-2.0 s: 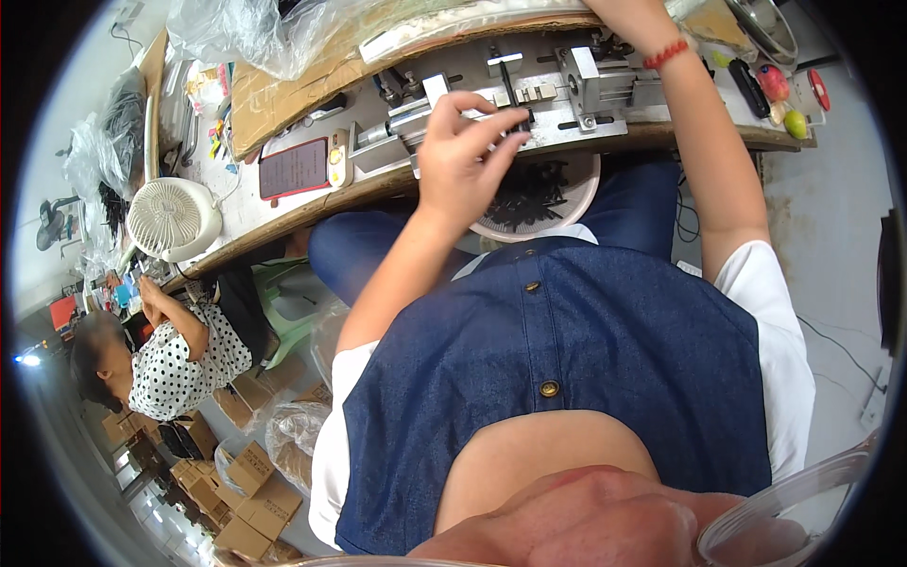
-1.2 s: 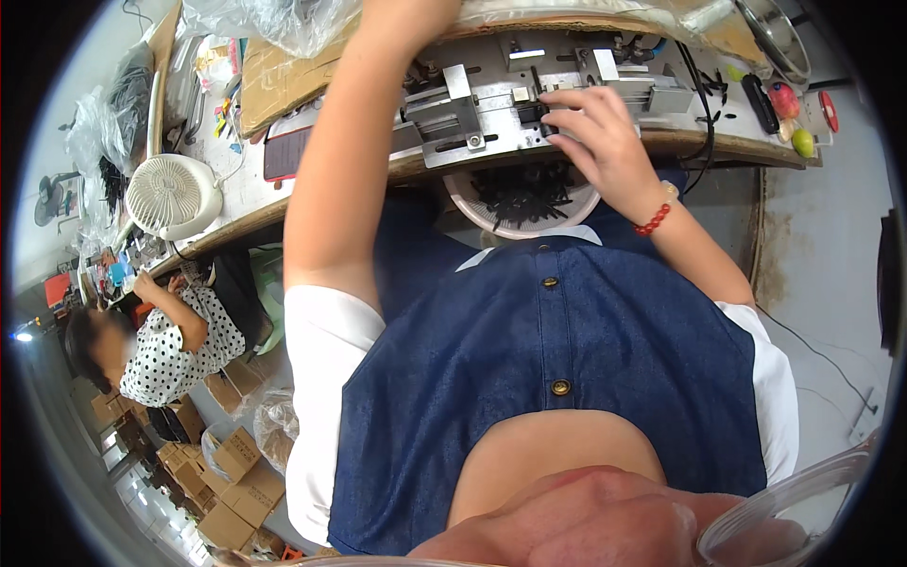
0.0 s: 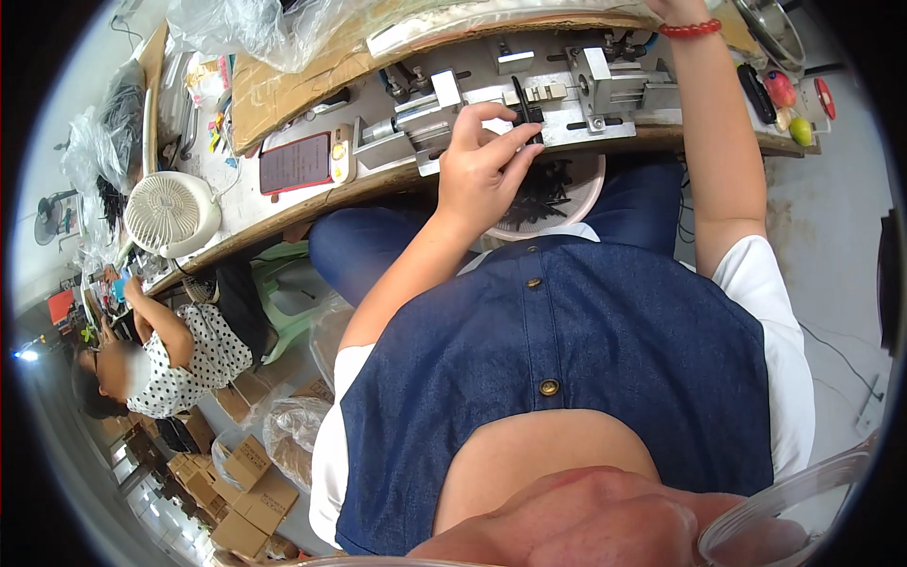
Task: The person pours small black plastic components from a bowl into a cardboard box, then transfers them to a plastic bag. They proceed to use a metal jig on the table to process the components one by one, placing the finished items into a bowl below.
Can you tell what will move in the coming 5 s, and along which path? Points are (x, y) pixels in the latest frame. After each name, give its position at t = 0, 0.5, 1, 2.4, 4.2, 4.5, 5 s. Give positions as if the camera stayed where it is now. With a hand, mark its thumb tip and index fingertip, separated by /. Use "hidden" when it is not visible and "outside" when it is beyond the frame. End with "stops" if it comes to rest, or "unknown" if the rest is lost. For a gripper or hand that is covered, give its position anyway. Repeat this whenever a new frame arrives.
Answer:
black plastic component: hidden outside (526, 92) hidden hidden hidden hidden
black plastic component: hidden hidden hidden hidden (522, 93) (528, 140) hidden
left hand: (532, 147)/(536, 125) (538, 137)/(541, 107) outside outside outside outside (524, 147)/(532, 129)
right hand: outside outside (548, 142)/(539, 126) (555, 143)/(549, 126) (540, 139)/(536, 124) (570, 6)/outside outside

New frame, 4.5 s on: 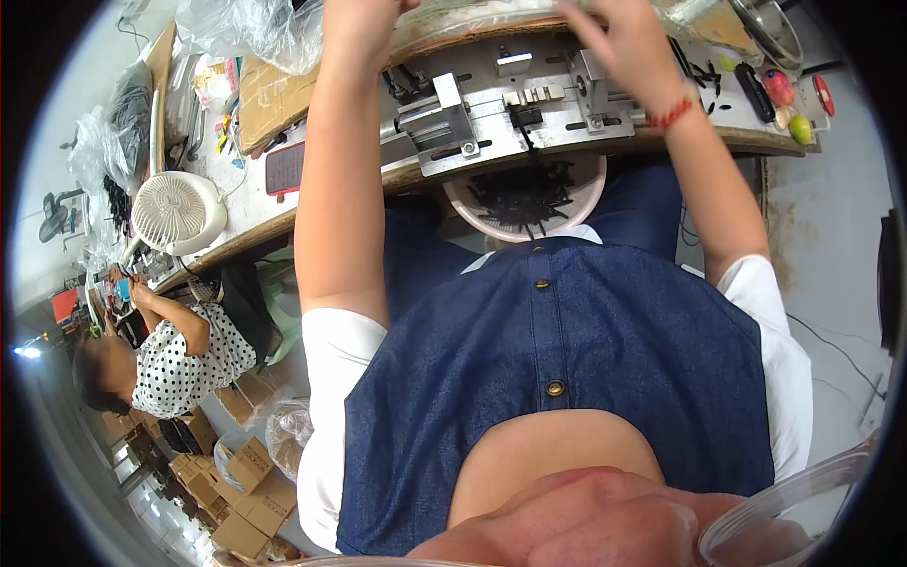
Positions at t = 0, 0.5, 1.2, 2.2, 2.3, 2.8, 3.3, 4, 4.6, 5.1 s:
black plastic component: hidden (521, 104) (534, 136) hidden hidden hidden hidden hidden hidden hidden
black plastic component: hidden hidden hidden (527, 100) (527, 96) (532, 140) hidden hidden hidden hidden
black plastic component: hidden hidden hidden hidden hidden (549, 89) (522, 90) hidden hidden hidden
black plastic component: hidden hidden hidden hidden hidden hidden hidden hidden (527, 99) (531, 124)
black plastic component: hidden hidden hidden hidden hidden hidden hidden hidden (399, 0) (497, 91)
left hand: outside (525, 147)/(533, 130) (490, 30)/(497, 18) (530, 144)/(539, 125) (535, 140)/(541, 121) (482, 12)/outside outside outside (414, 6)/outside (509, 134)/(511, 109)
right hand: (568, 8)/outside outside (582, 114)/(577, 94) outside outside (568, 136)/(566, 115) (540, 144)/(537, 124) outside (555, 144)/(540, 128) (576, 34)/(574, 17)

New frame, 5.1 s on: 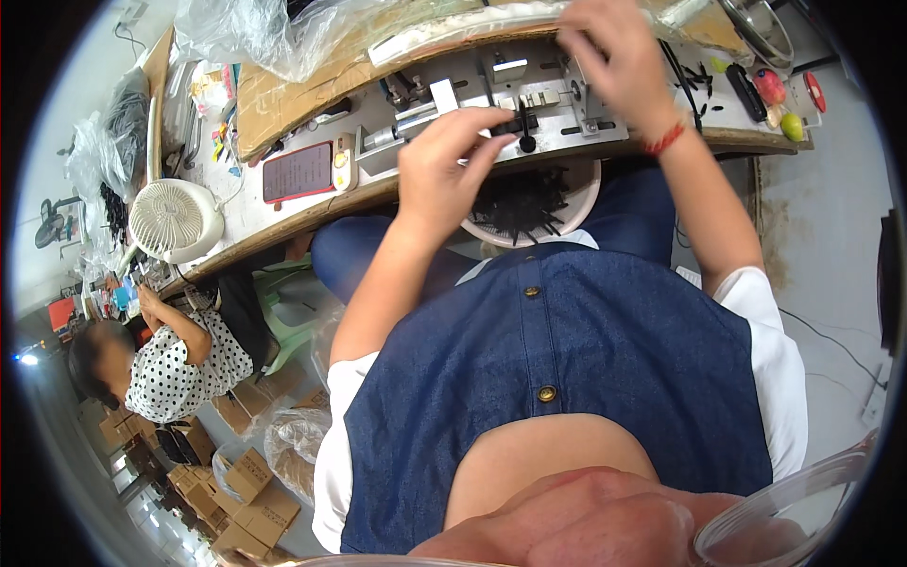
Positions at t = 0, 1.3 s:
left hand: (503, 138)/(504, 113) outside
right hand: (567, 39)/(564, 23) (543, 146)/(536, 130)

